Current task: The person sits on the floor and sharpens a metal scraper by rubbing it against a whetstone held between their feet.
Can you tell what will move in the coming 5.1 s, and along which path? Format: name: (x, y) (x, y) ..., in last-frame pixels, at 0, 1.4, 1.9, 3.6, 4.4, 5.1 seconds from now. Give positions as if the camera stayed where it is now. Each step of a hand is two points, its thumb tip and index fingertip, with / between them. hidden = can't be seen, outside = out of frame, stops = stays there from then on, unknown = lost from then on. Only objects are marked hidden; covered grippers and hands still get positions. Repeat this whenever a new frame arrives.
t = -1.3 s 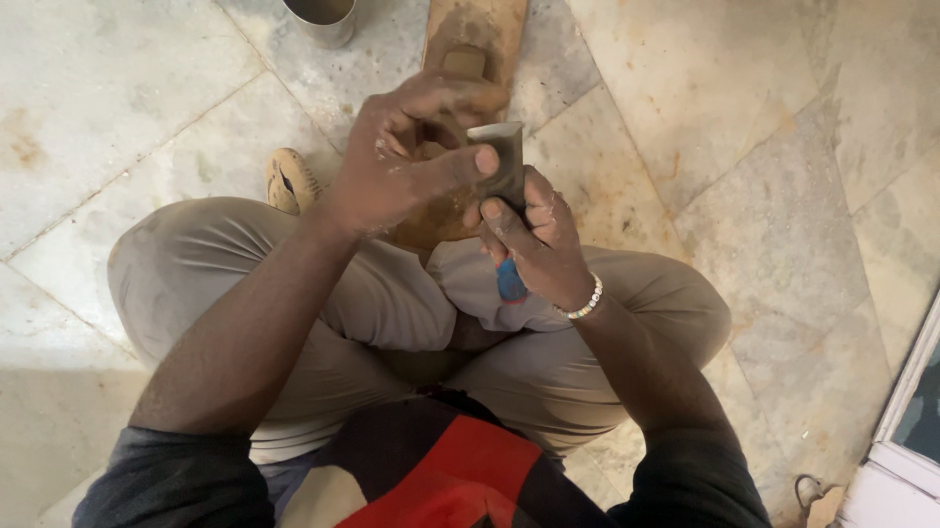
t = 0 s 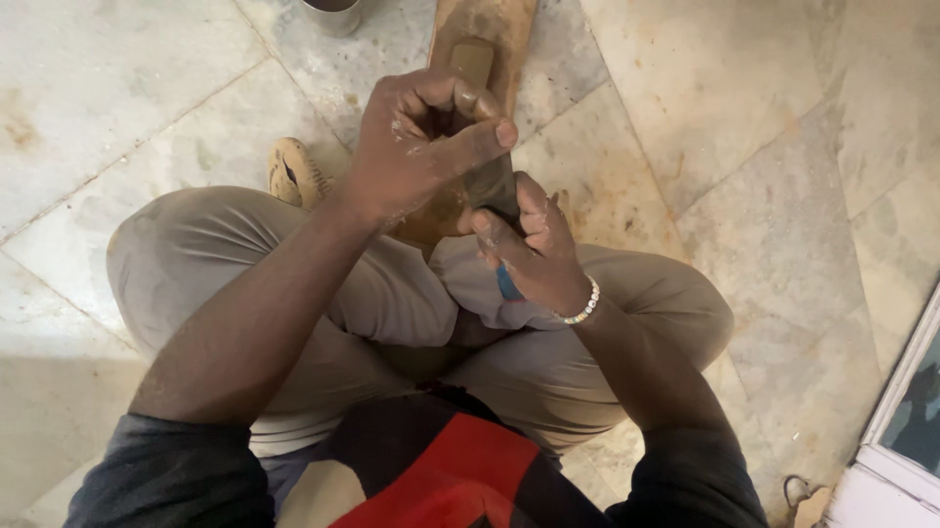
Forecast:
metal scraper with blue and red handle: (496, 210) (514, 205) (508, 198) outside (542, 81) (532, 121)
left hand: (504, 130)/(489, 138) (503, 177)/(522, 126) (503, 144)/(519, 116) outside (433, 138)/(441, 53) (452, 182)/(442, 93)
right hand: (481, 216)/(479, 203) (502, 202)/(494, 180) (500, 193)/(490, 182) outside (496, 93)/(486, 65) (494, 124)/(493, 112)

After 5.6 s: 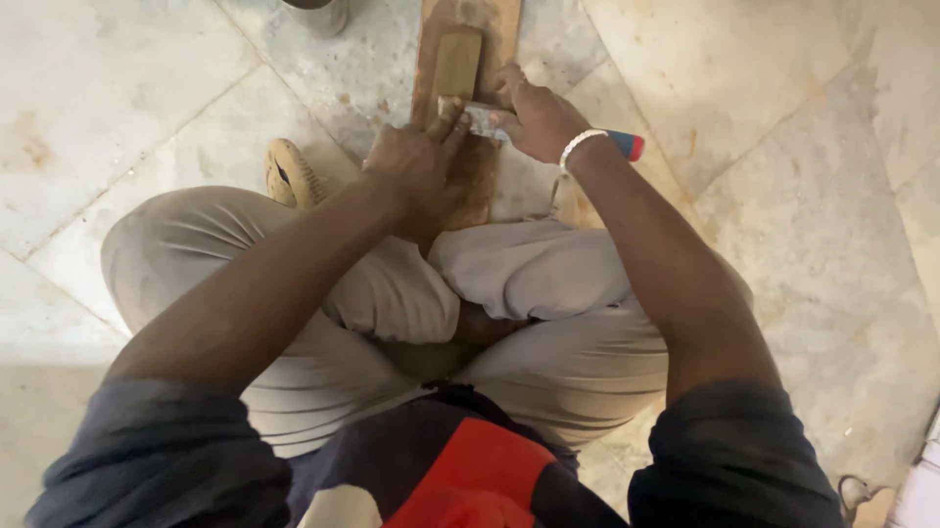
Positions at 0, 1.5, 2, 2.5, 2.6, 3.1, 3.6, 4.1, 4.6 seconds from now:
metal scraper with blue and red handle: (540, 129) outside outside outside outside outside outside outside hidden
right hand: (491, 119)/(494, 84) outside outside outside outside outside outside outside outside

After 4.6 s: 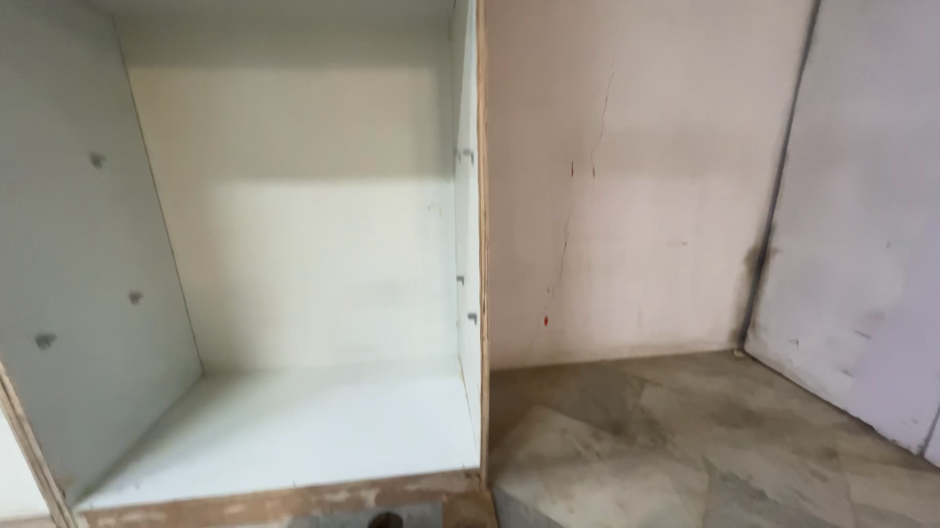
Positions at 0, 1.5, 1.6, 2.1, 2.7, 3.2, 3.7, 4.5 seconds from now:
left hand: (474, 527)/(472, 496) outside outside outside outside outside outside outside
right hand: outside/(479, 502) outside outside outside outside outside outside outside

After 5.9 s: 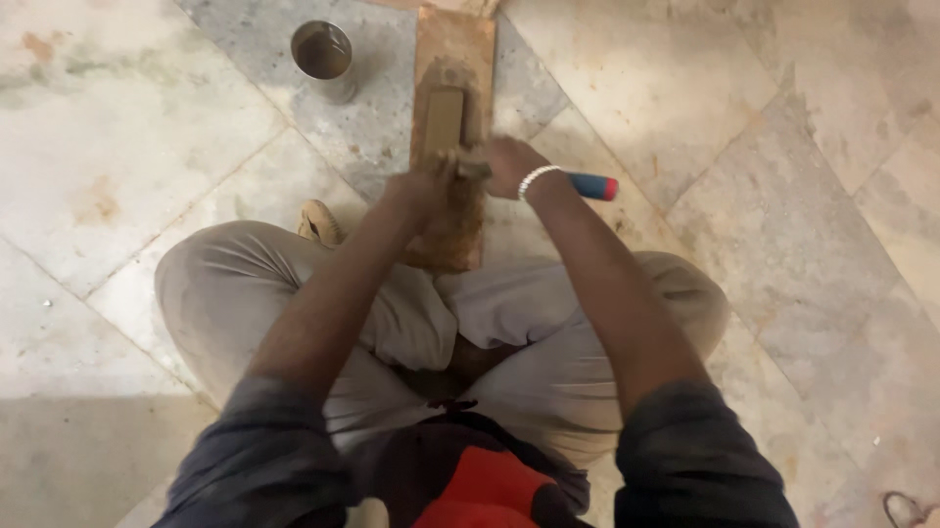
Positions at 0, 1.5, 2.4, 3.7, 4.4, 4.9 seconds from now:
metal scraper with blue and red handle: (529, 176) (515, 175) (512, 162) (515, 174) (527, 154) (524, 184)
left hand: (452, 215)/(449, 151) (457, 221)/(451, 159) (447, 207)/(444, 152) (460, 205)/(449, 162) (271, 128)/(247, 42) (268, 458)/(265, 442)
right hand: (486, 181)/(485, 156) (477, 186)/(466, 154) (484, 176)/(451, 144) (491, 186)/(456, 150) (508, 140)/(496, 143) (508, 164)/(504, 166)

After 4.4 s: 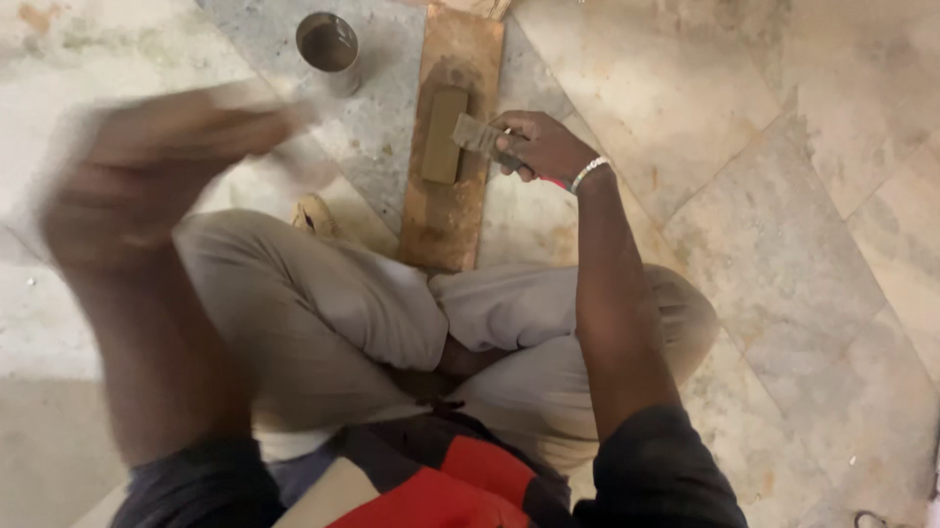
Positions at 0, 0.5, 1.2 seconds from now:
metal scraper with blue and red handle: (517, 154) (515, 182) (534, 224)
left hand: (234, 130)/(209, 35) (250, 451)/(247, 434) outside/(332, 498)
right hand: (497, 139)/(486, 141) (499, 161)/(495, 163) (498, 209)/(501, 207)

